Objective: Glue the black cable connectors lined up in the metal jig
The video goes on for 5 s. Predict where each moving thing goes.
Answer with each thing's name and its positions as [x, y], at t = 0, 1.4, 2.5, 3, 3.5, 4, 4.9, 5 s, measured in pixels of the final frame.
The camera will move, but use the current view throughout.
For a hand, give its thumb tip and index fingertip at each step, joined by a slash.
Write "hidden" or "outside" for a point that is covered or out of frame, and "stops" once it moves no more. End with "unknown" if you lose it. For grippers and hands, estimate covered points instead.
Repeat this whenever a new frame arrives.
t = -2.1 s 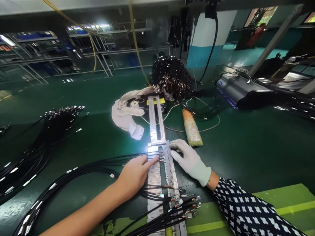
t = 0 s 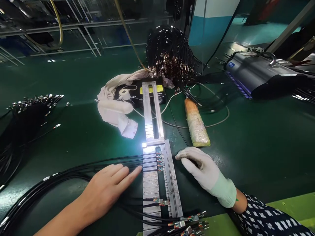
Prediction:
black cable with connector: hidden [150, 199] [151, 186] [150, 177] [153, 176] [152, 176] stops
black cable with connector: hidden hidden [151, 205] [151, 205] [151, 205] [151, 205] [154, 183] [154, 183]
left hand: [123, 178]/[141, 169] [141, 180]/[153, 171] [138, 190]/[143, 191] [134, 185]/[145, 182] [138, 184]/[151, 178] [132, 186]/[148, 176] [139, 192]/[152, 183] [139, 191]/[153, 182]

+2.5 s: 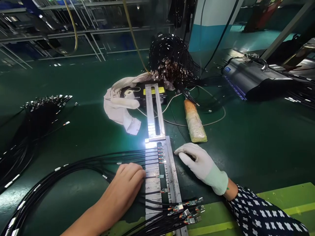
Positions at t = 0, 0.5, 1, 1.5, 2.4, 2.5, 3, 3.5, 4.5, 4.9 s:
black cable with connector: [153, 177] [152, 168] [155, 167] [154, 168] [153, 168] [153, 168] [153, 168] hidden hidden hidden
black cable with connector: [153, 193] [153, 193] [153, 193] [153, 193] [156, 173] [156, 173] [155, 171] [156, 172] [151, 174] [151, 174]
black cable with connector: hidden hidden hidden hidden [155, 192] [155, 192] [155, 192] [155, 192] [149, 183] [149, 179]
left hand: [141, 179]/[146, 181] [138, 175]/[148, 172] [141, 174]/[153, 169] [136, 177]/[150, 168] [142, 180]/[154, 173] [143, 179]/[155, 172] [142, 177]/[153, 172] [145, 183]/[156, 176] [27, 213]/[32, 209] [131, 186]/[136, 176]
right hand: [181, 154]/[176, 156] [181, 154]/[176, 156] [180, 154]/[176, 156] [180, 155]/[176, 156] [180, 154]/[176, 157] [180, 154]/[176, 157] [180, 155]/[176, 157] [181, 153]/[177, 154] [161, 176]/[164, 187] [155, 180]/[162, 189]

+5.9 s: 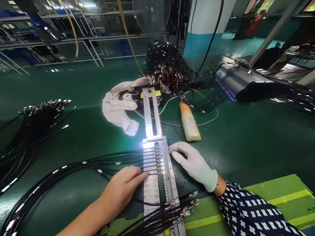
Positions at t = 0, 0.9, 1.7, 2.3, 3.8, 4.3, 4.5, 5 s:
black cable with connector: [152, 205] [152, 205] [151, 183] [150, 180] [151, 164] stops
left hand: [137, 180]/[147, 175] [135, 195]/[148, 184] [130, 194]/[138, 190] [125, 186]/[147, 180] [144, 177]/[149, 164] unknown
right hand: [173, 152]/[169, 154] [173, 154]/[170, 155] [173, 155]/[171, 158] [173, 155]/[171, 158] [166, 141]/[163, 141] [165, 144]/[163, 141] [166, 145]/[163, 141] [166, 146]/[164, 142]

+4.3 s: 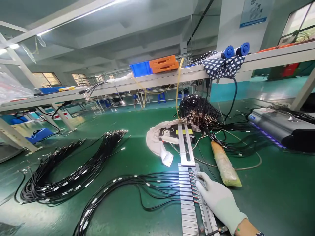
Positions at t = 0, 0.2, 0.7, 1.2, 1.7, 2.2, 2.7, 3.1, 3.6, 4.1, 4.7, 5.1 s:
black cable with connector: hidden hidden hidden outside [184, 215] [188, 204] [190, 201] [189, 203] stops
black cable with connector: hidden hidden hidden hidden hidden hidden hidden hidden outside [190, 230] [190, 224] [189, 210]
right hand: [199, 181]/[197, 177] [200, 182]/[197, 177] [201, 183]/[198, 178] [201, 184]/[198, 179] [207, 190]/[201, 179] [206, 191]/[201, 183] [205, 191]/[201, 184] [205, 191]/[200, 184] [208, 197]/[204, 192] stops

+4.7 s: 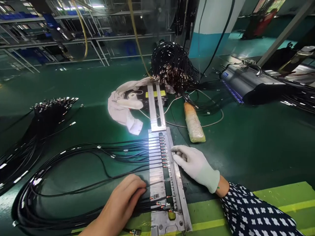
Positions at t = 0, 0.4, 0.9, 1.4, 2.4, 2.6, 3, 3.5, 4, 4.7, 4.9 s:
black cable with connector: [157, 183] [157, 172] [157, 171] [157, 171] [156, 171] [156, 171] [156, 171] hidden hidden hidden hidden
black cable with connector: hidden hidden hidden hidden [148, 196] [149, 192] [157, 179] [151, 175] [160, 175] stops
left hand: [142, 188]/[146, 189] [139, 177]/[154, 173] [137, 177]/[154, 173] [141, 179]/[154, 173] [134, 202]/[135, 205] [133, 200]/[137, 199] [144, 187]/[151, 185] [140, 183]/[140, 182] [147, 182]/[158, 175] [144, 185]/[157, 176] [153, 183]/[162, 176]

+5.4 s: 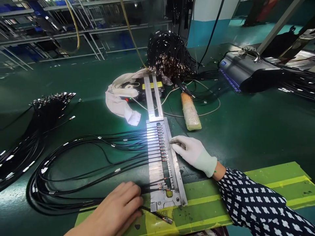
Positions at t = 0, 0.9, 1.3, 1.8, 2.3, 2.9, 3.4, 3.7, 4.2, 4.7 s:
black cable with connector: [157, 182] [155, 165] [157, 165] [155, 166] [155, 166] hidden hidden hidden hidden hidden
black cable with connector: hidden [156, 182] [156, 182] [157, 182] [156, 175] [156, 169] stops
black cable with connector: hidden hidden hidden hidden [156, 185] [156, 185] [156, 185] [156, 184] [157, 175] [158, 174]
left hand: [138, 210]/[140, 214] [138, 172]/[150, 166] [141, 172]/[153, 166] [145, 183]/[154, 176] [143, 179]/[148, 179] [141, 179]/[153, 170] [139, 182]/[152, 171] [144, 186]/[150, 184] [147, 181]/[154, 176] [145, 182]/[157, 174]
right hand: [174, 146]/[170, 144] [173, 146]/[170, 144] [174, 146]/[170, 144] [175, 149]/[171, 148] [175, 152]/[171, 151] [174, 151]/[170, 151] [175, 151]/[170, 151] [177, 156]/[172, 156] stops

